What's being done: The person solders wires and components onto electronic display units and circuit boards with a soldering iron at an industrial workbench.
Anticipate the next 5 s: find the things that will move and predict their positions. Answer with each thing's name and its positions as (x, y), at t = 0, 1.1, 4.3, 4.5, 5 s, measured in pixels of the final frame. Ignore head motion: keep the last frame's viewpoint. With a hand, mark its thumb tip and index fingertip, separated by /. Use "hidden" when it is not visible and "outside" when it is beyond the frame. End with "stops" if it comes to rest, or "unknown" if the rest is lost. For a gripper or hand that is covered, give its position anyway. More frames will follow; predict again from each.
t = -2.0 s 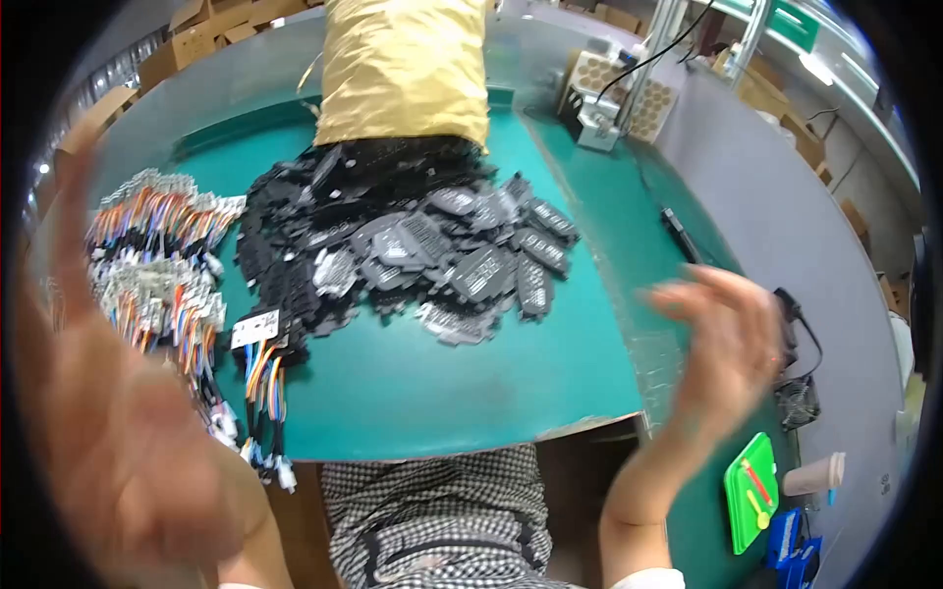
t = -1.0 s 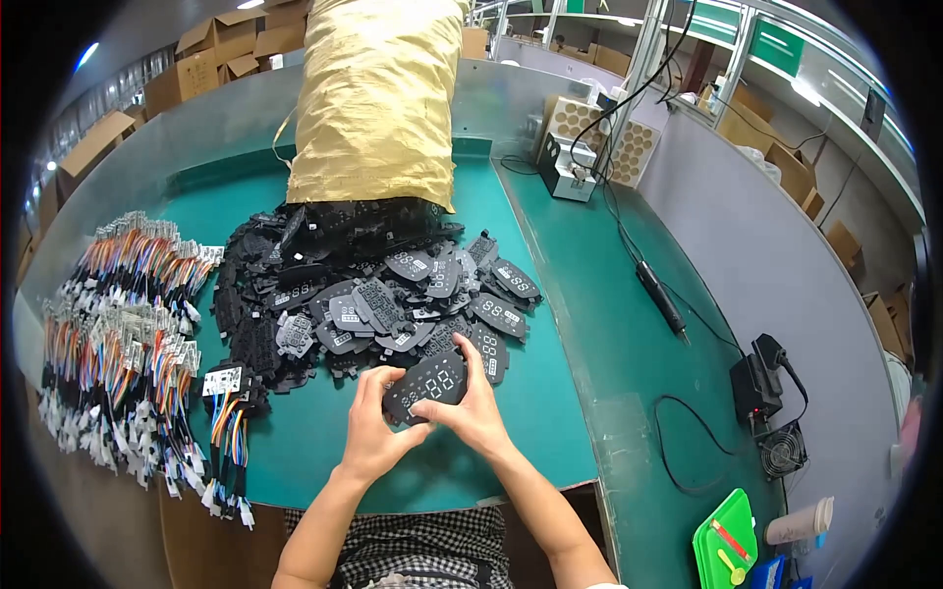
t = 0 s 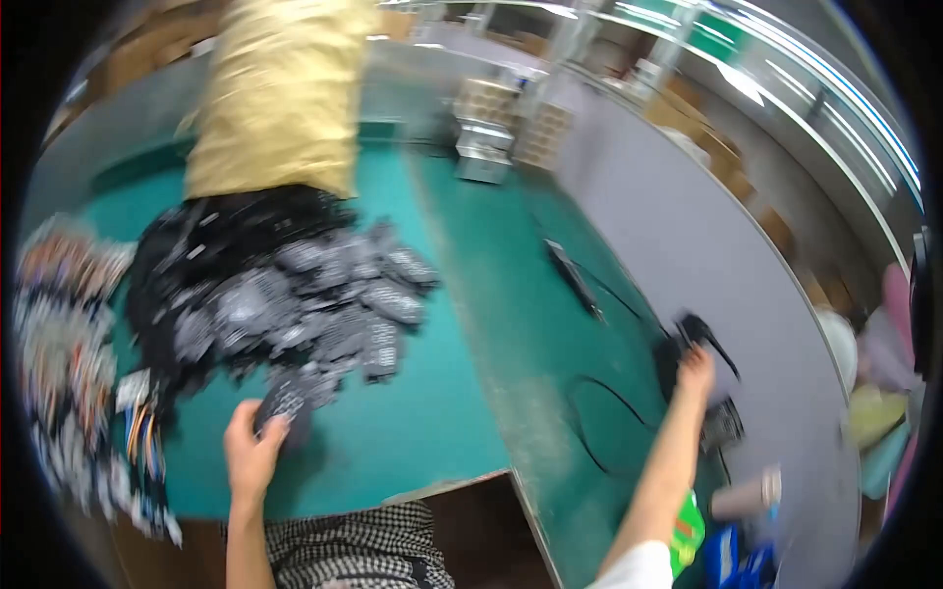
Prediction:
black plastic display panel: (283, 406) (279, 431) (305, 463) stops
black soldering iron: (701, 334) (744, 319) (301, 407) (323, 404) (373, 386)
left hand: (280, 420)/(273, 413) (275, 450)/(255, 441) (268, 487)/(249, 461) (272, 486)/(253, 462) unknown
right hand: (701, 351)/(696, 348) (759, 332)/(749, 324) (310, 430)/(323, 418) (337, 405)/(352, 394) (399, 372)/(407, 365)

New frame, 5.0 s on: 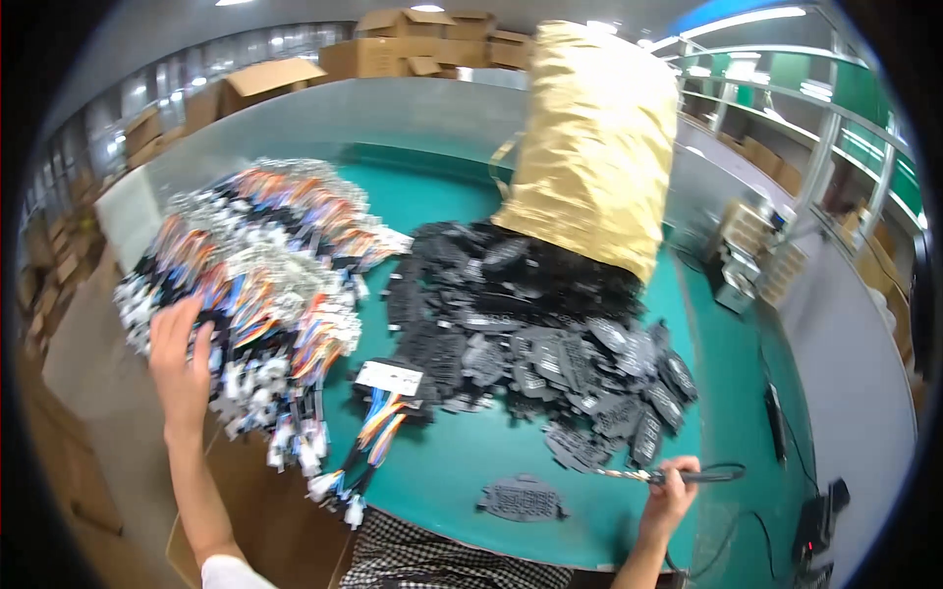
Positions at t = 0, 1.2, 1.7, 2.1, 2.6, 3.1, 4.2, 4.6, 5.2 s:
black soldering iron: (666, 476) (672, 476) (670, 476) (659, 477) (657, 480) (654, 481) (645, 484) stops
white circuit board with colored wires: hidden (193, 220) (456, 439) (525, 493) stops
left hand: (202, 329)/(198, 302) (164, 242)/(177, 204) (415, 462)/(436, 438) (490, 503)/(516, 489) (488, 510)/(515, 495) (486, 501)/(515, 489) (483, 504)/(515, 491) (487, 514)/(515, 495) (524, 533)/(519, 497)
right hand: (672, 469)/(677, 466) (675, 469)/(676, 468) (670, 471)/(673, 468) (666, 469)/(668, 465) (664, 472)/(665, 468) (660, 473)/(662, 468) (649, 476)/(651, 471) (652, 476)/(653, 473) (641, 477)/(645, 473)

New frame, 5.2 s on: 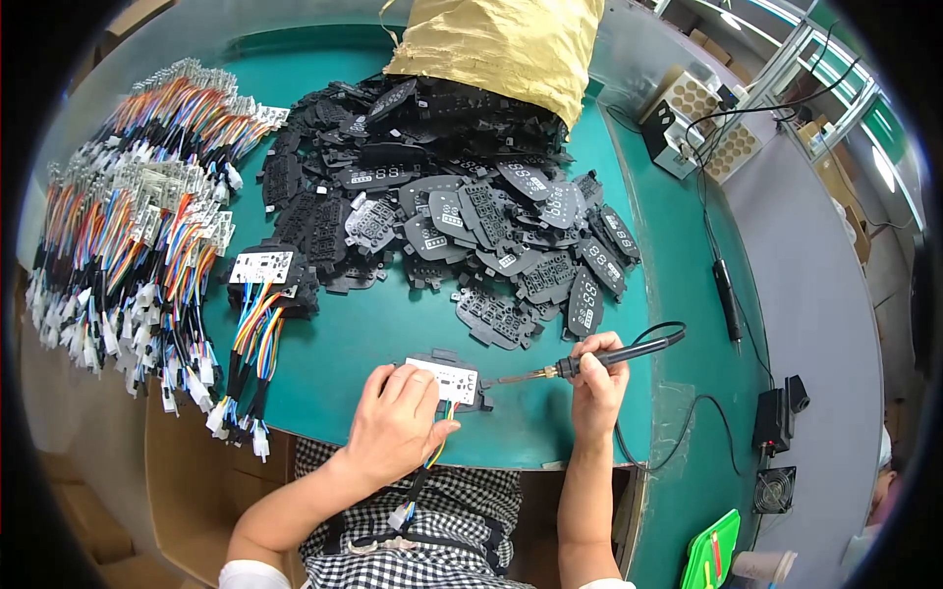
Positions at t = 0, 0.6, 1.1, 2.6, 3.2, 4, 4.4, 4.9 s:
black soldering iron: (585, 362) (571, 376) (567, 378) (567, 378) (579, 375) (550, 346) stops
left hand: (452, 432)/(438, 388) (442, 441)/(451, 398) (436, 442)/(451, 398) stops
right hand: (583, 357)/(588, 351) (557, 377)/(569, 366) (550, 380)/(563, 369) (545, 383)/(560, 374) (566, 375)/(581, 364) (537, 346)/(549, 336) (535, 350)/(548, 339) (534, 354)/(546, 342)

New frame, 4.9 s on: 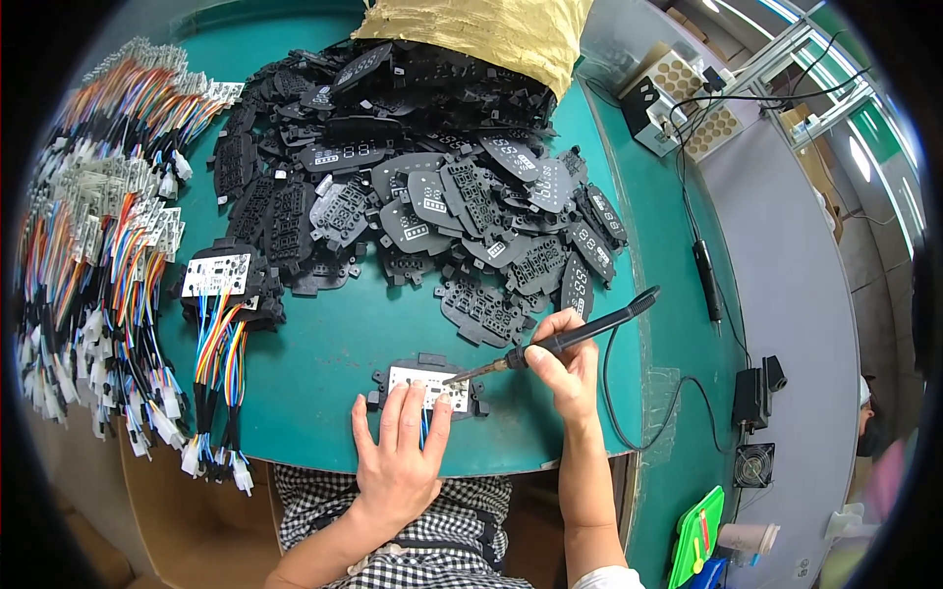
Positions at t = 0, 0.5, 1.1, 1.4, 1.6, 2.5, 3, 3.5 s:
black soldering iron: (548, 346) (551, 357) (556, 375) (564, 375) (571, 366) (499, 334) stops
right hand: (529, 355)/(540, 339) (536, 360)/(550, 346) (540, 379)/(556, 366) (544, 381)/(560, 368) (556, 371)/(571, 357) (478, 342)/(492, 326) (475, 343)/(489, 331) (474, 344)/(489, 334)

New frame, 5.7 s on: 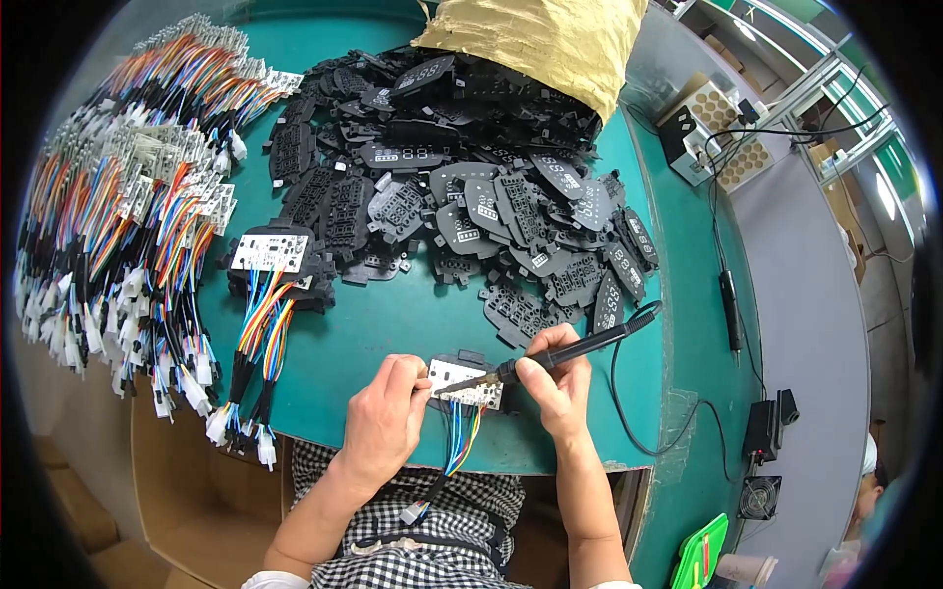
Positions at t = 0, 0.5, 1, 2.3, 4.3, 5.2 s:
black plastic display panel: (469, 383) (468, 382) (467, 383) (273, 257) stops
black soldering iron: (541, 361) (539, 361) (536, 363) hidden (569, 355) (566, 347)
white circuit board with colored wires: (466, 384) (465, 384) (465, 384) (266, 258) stops
black plastic display panel: (519, 315) (519, 315) (519, 315) (519, 315) (486, 377) (496, 371)
left hand: (423, 392)/(419, 374) (422, 391)/(418, 374) (425, 392)/(420, 375) (212, 257)/(210, 232) (414, 357)/(452, 366) (489, 402)/(473, 338)

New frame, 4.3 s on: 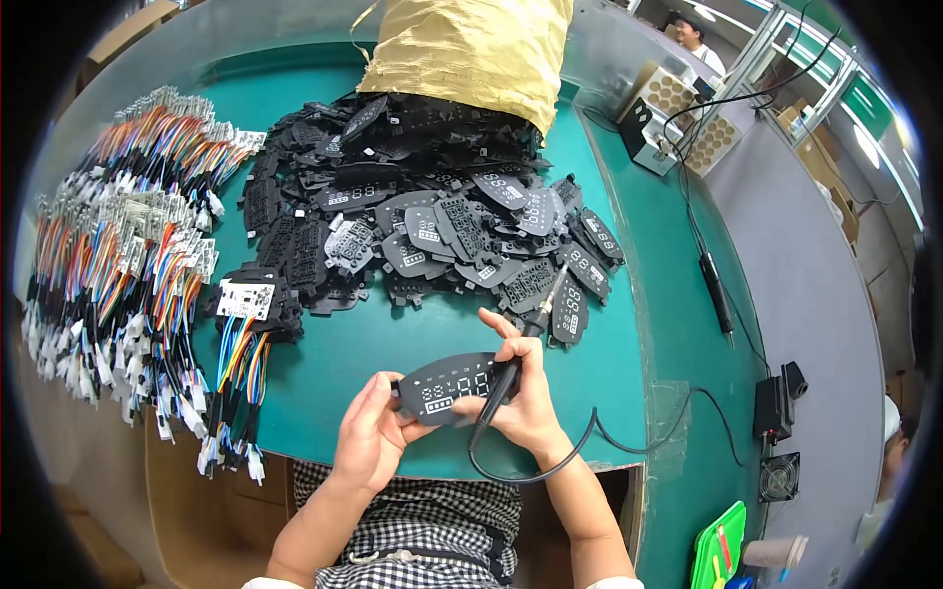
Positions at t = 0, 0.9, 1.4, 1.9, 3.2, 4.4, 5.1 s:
black soldering iron: (522, 358) (517, 351) (552, 345) (573, 344) (531, 379) (529, 372) (575, 351)
black plastic display panel: (454, 390) (464, 384) (477, 418) (427, 414) (445, 411) (434, 405) (445, 410)
left hand: (373, 374)/(408, 379) (449, 411)/(428, 353) (456, 454)/(433, 370) (387, 433)/(404, 438) (421, 440)/(405, 384) (417, 435)/(402, 381) (99, 226)/(108, 196)
right hand: (453, 407)/(500, 355) (445, 398)/(498, 353) (484, 364)/(537, 343) (624, 341)/(583, 321) (504, 377)/(523, 376) (503, 375)/(520, 374) (583, 334)/(581, 339)

